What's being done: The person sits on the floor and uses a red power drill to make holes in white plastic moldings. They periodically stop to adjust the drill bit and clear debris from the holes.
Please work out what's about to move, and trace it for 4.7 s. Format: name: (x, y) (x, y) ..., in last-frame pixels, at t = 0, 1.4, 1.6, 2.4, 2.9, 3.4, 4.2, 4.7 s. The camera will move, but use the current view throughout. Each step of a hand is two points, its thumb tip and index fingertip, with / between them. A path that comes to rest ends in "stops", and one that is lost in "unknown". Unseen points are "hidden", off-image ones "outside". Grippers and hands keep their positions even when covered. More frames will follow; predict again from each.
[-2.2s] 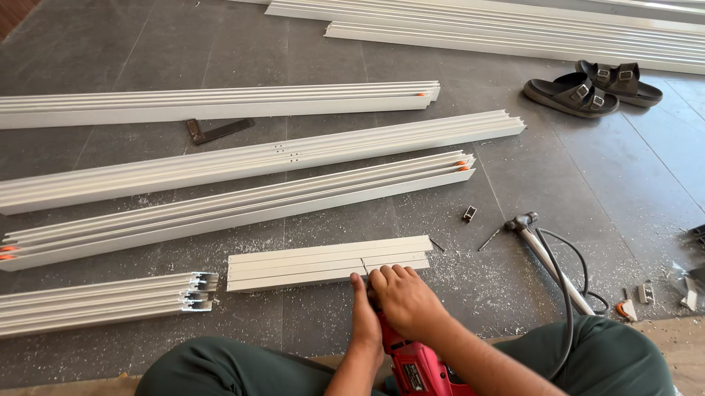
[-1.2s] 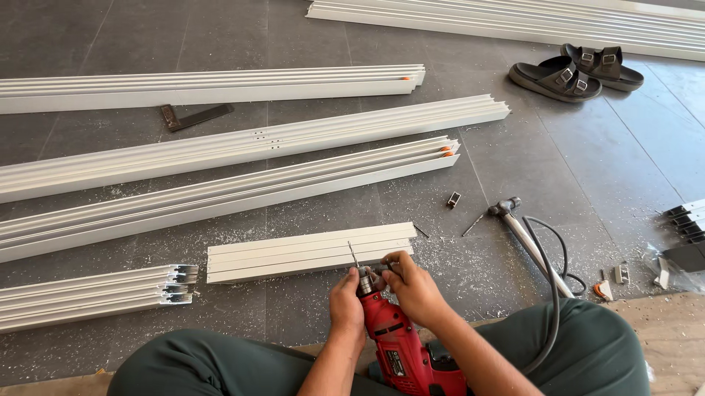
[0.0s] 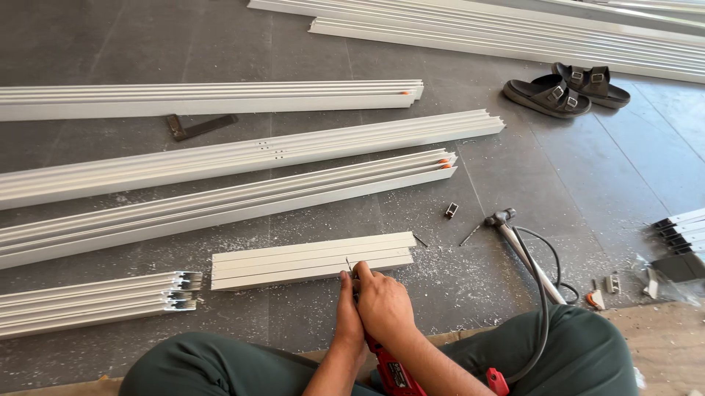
red power drill: (394, 369) (389, 343) (387, 340) (385, 338) (398, 312) (491, 236) (488, 246) (487, 246)
T-shaped metal chuck key: hidden (370, 282) (430, 273) (455, 296) stops
left hand: (342, 274)/(375, 276) (353, 275)/(362, 286) (368, 279)/(367, 290) (362, 276)/(360, 285) (363, 254)/(361, 271) (392, 291)/(365, 232) (371, 279)/(358, 237) (372, 279)/(359, 238)
right hand: (357, 281)/(361, 276) (380, 273)/(381, 271) (432, 274)/(444, 266) (431, 353)/(426, 336) (418, 342)/(403, 312) (507, 259)/(484, 213) (503, 262)/(487, 226) (505, 262)/(490, 227)

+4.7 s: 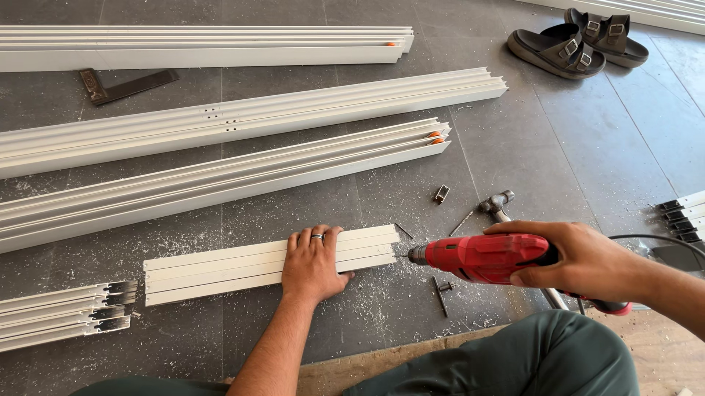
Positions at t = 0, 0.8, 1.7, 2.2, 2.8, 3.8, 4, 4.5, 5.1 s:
red power drill: (490, 257) (448, 244) (437, 243) (437, 244) (439, 246) (434, 243) (436, 245) (429, 244) (429, 235)
right hand: (513, 284)/(494, 232) (486, 277)/(437, 220) (481, 267)/(417, 228) (479, 265)/(413, 232) (484, 262)/(415, 230) (478, 256)/(411, 233) (481, 253)/(409, 232) (473, 254)/(408, 232) (474, 250)/(414, 218)

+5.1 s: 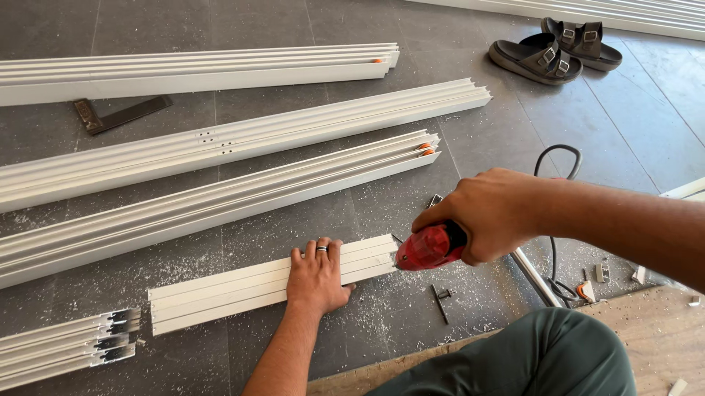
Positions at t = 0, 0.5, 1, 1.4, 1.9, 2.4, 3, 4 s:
red power drill: (432, 245) (452, 229) (451, 233) (447, 233) (434, 240) (437, 240) (422, 249) (420, 241)
right hand: (476, 258)/(415, 229) (486, 255)/(438, 204) (483, 258)/(438, 209) (484, 258)/(438, 208) (471, 265)/(421, 218) (478, 259)/(416, 222) (471, 236)/(397, 243) (454, 261)/(413, 220)

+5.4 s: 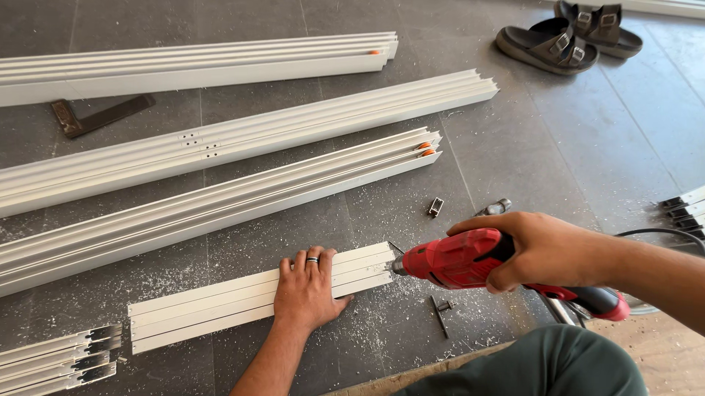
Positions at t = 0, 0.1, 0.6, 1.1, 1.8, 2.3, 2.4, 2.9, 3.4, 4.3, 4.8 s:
red power drill: (463, 259) (462, 256) (477, 244) (492, 239) (468, 247) (449, 237) (450, 238) (448, 226) (437, 234) (433, 238) (420, 239)
right hand: (487, 293)/(450, 233) (490, 288)/(453, 232) (510, 269)/(462, 223) (527, 269)/(480, 215) (498, 284)/(465, 227) (489, 269)/(439, 213) (487, 271)/(437, 213) (461, 257)/(437, 204) (457, 267)/(425, 211) (463, 265)/(419, 223) (454, 258)/(410, 224)

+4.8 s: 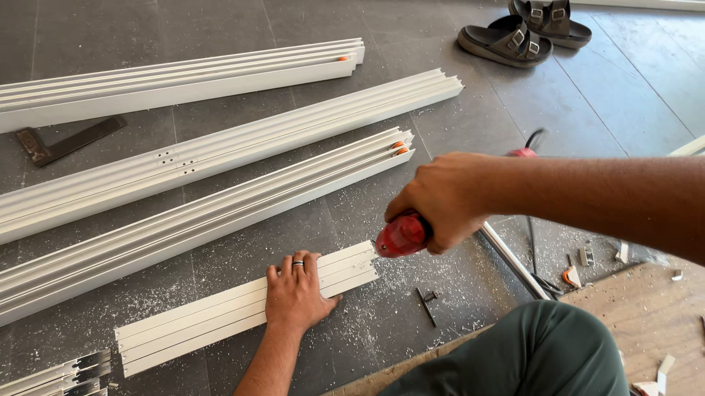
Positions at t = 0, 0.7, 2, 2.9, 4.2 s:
red power drill: (403, 234) (408, 228) (426, 214) (417, 216) (392, 223)
right hand: (437, 249)/(393, 221) (440, 251)/(394, 217) (449, 238)/(419, 192) (435, 241)/(410, 196) (430, 233)/(389, 212)

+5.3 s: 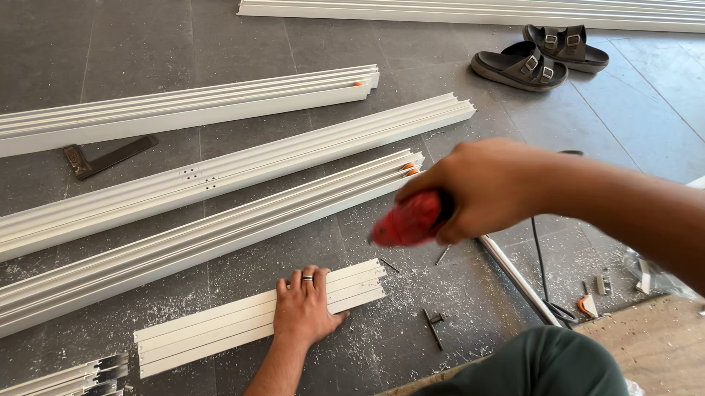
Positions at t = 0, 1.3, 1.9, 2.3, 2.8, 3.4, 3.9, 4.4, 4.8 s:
red power drill: (412, 219) (468, 246) (460, 239) (452, 248) (457, 268) (424, 268) (394, 260) (386, 262) (386, 265)
bundle of short white moldings: (261, 317) (249, 342) (267, 331) (253, 318) (258, 316) stops
left hand: (344, 317)/(317, 270) (247, 309)/(220, 366) (325, 330)/(307, 269) (335, 312)/(303, 265) (340, 308)/(304, 266) stops
right hand: (446, 249)/(405, 202) (473, 268)/(477, 234) (470, 258)/(466, 229) (470, 272)/(465, 235) (473, 293)/(454, 244) (436, 296)/(419, 241) (413, 290)/(392, 246) (414, 285)/(383, 246) (422, 284)/(384, 257)

